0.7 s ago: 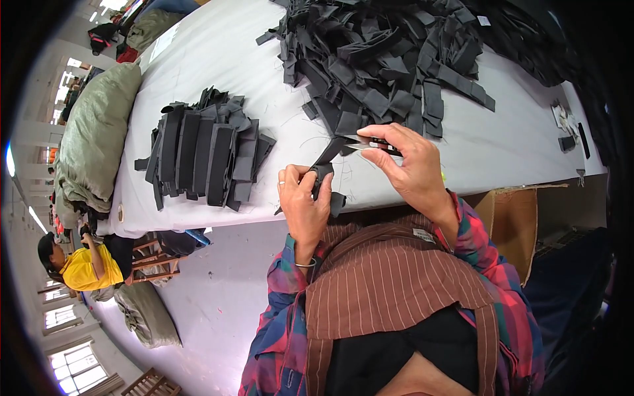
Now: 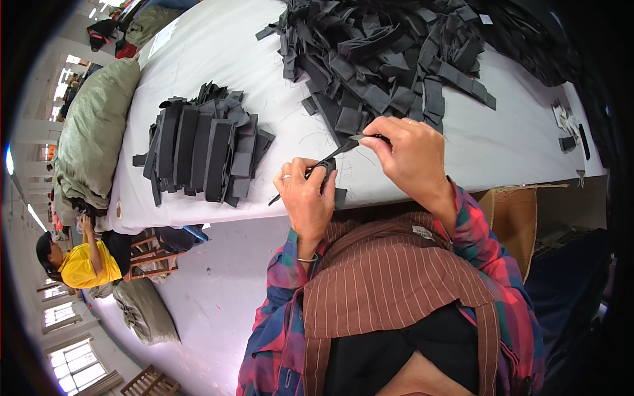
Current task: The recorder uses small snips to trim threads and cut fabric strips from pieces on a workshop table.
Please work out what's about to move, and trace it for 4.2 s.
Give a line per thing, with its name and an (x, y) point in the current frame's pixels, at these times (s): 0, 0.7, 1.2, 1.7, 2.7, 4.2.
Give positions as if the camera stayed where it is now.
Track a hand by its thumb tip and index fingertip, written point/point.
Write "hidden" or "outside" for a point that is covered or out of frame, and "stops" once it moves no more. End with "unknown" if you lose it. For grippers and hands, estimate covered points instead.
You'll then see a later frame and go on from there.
small black thread snips: (371, 139) (377, 141) (375, 142) (370, 146) (363, 166) (364, 187)
dark gray fabric strip: (325, 164) (329, 165) (330, 165) (345, 172) (352, 172) (346, 183)
left hand: (332, 176)/(325, 174) (335, 176)/(328, 172) (335, 176)/(329, 172) (346, 180)/(339, 169) (358, 190)/(355, 167) (334, 175)/(342, 176)
right hand: (365, 140)/(376, 136) (369, 142)/(380, 140) (367, 144)/(378, 140) (363, 152)/(366, 138) (361, 171)/(359, 161) (364, 189)/(363, 182)

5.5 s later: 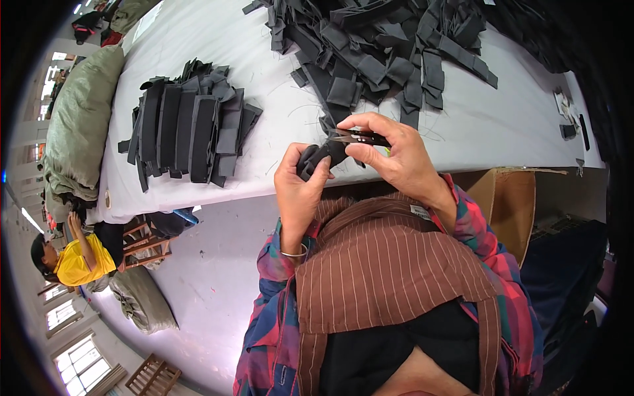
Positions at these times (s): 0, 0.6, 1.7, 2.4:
small black thread snips: (357, 139) (351, 152) (361, 145) (354, 153)
dark gray fabric strip: (323, 154) (322, 124) (331, 127) (318, 131)
left hand: (330, 159)/(319, 157) (325, 166)/(318, 166) (327, 167)/(319, 169) (322, 173)/(320, 176)
right hand: (348, 152)/(347, 130) (349, 157)/(354, 145) (357, 150)/(360, 140) (354, 159)/(355, 149)

